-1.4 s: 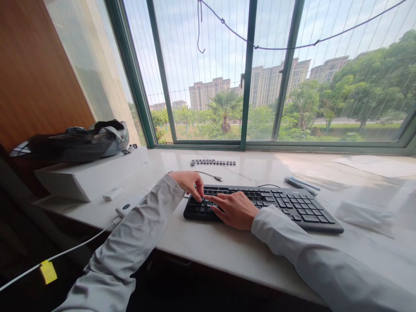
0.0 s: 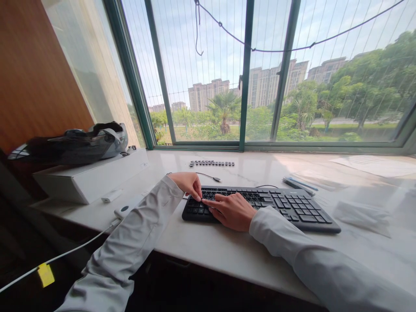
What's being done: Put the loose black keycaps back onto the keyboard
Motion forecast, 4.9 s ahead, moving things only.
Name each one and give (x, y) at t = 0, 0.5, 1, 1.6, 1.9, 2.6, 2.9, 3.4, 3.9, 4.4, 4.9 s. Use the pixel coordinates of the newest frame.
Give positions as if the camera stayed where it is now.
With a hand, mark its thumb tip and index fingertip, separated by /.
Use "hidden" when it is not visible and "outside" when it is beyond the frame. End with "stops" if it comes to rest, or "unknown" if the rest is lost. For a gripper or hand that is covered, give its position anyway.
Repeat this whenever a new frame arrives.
small black keycap: hidden hidden hidden hidden hidden hidden hidden (204, 175) (212, 186) (214, 188) (215, 191)
left hand: (201, 202)/(201, 199) (201, 202)/(200, 199) (200, 205)/(199, 191) (196, 176)/(192, 174) (188, 171)/(185, 170) (197, 164)/(187, 164) (195, 165)/(187, 162) (207, 181)/(205, 177) (213, 187)/(211, 187) (215, 186)/(215, 189) (213, 193)/(215, 189)
right hand: (212, 210)/(203, 201) (212, 210)/(204, 202) (211, 209)/(204, 203) (208, 212)/(201, 201) (207, 214)/(204, 202) (212, 207)/(213, 201) (211, 207)/(214, 203) (212, 206)/(211, 200) (216, 195)/(219, 187) (218, 192)/(220, 184) (217, 193)/(220, 188)

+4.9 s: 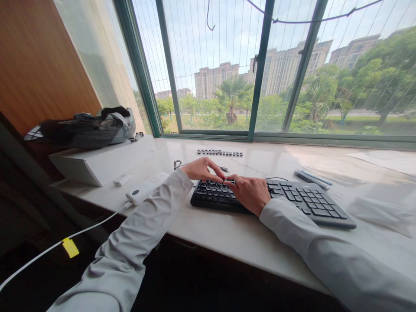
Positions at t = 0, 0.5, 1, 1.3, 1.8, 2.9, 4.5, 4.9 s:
small black keycap: (224, 180) (202, 185) (202, 187) (202, 187) (201, 187) (203, 188) hidden hidden
left hand: (223, 182)/(224, 178) (201, 186)/(205, 185) (201, 189)/(203, 186) (201, 189)/(202, 186) (201, 190)/(202, 185) (203, 191)/(200, 181) (205, 167)/(197, 166) (200, 153)/(194, 151)
right hand: (227, 182)/(229, 178) (225, 184)/(226, 179) (225, 184)/(226, 181) (225, 184)/(226, 182) (225, 185)/(226, 183) (209, 198)/(206, 188) (210, 197)/(210, 191) (212, 193)/(213, 187)

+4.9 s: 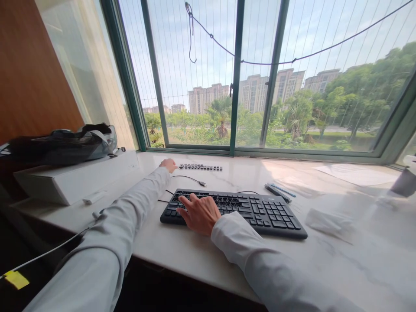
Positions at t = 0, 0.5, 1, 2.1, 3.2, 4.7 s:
left hand: (180, 168)/(175, 166) (186, 168)/(178, 168) (185, 169)/(178, 168) (175, 197)/(176, 194) (176, 200)/(178, 197) (176, 202)/(175, 191)

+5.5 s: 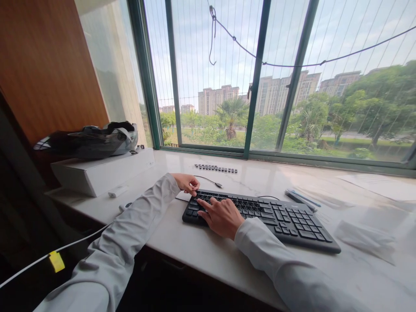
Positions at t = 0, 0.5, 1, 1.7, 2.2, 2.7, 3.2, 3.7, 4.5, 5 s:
small black keycap: hidden hidden hidden (202, 164) (203, 197) stops
left hand: (198, 196)/(193, 189) (196, 174)/(193, 173) (202, 170)/(201, 169) (202, 166)/(200, 166) (200, 198)/(202, 197) (202, 202)/(207, 197) stops
right hand: (200, 212)/(200, 200) (198, 214)/(201, 200) (199, 214)/(202, 198) (200, 210)/(205, 198) (215, 200)/(218, 204) (214, 201)/(216, 205) stops

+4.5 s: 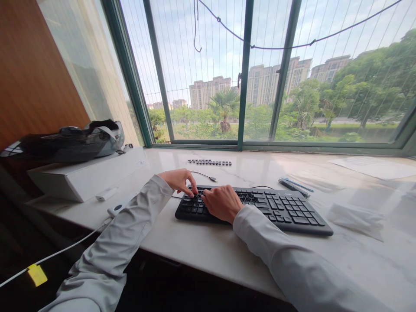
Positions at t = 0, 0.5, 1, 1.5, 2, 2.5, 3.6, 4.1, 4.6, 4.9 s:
small black keycap: hidden hidden hidden hidden hidden hidden hidden hidden (210, 160) (215, 171)
right hand: (203, 196)/(210, 201) (203, 196)/(210, 202) (203, 196)/(210, 202) (200, 201)/(199, 198) (198, 202)/(200, 201) (197, 200)/(197, 192) (202, 195)/(210, 196) (204, 195)/(211, 196) (214, 185)/(220, 185) (219, 179)/(225, 173)

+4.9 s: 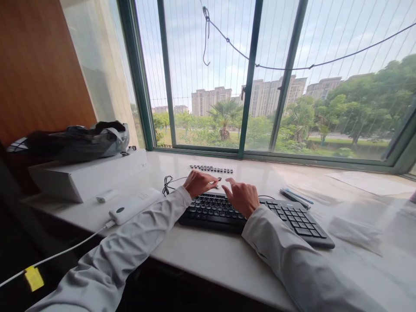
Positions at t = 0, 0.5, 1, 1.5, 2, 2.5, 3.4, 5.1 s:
small black keycap: (220, 179) (221, 184) (209, 195) (204, 201) (204, 201) (205, 201) (204, 203) hidden
left hand: (217, 183)/(218, 183) (220, 187)/(224, 183) (209, 197)/(211, 194) (203, 202)/(206, 199) (203, 204)/(206, 200) (203, 204)/(208, 198) (202, 204)/(209, 203) (205, 168)/(200, 172)
right hand: (223, 187)/(228, 181) (224, 187)/(226, 182) (220, 191)/(221, 187) (217, 195)/(218, 195) (214, 200)/(216, 201) (210, 206)/(207, 201) (207, 207)/(208, 209) (210, 203)/(214, 207)

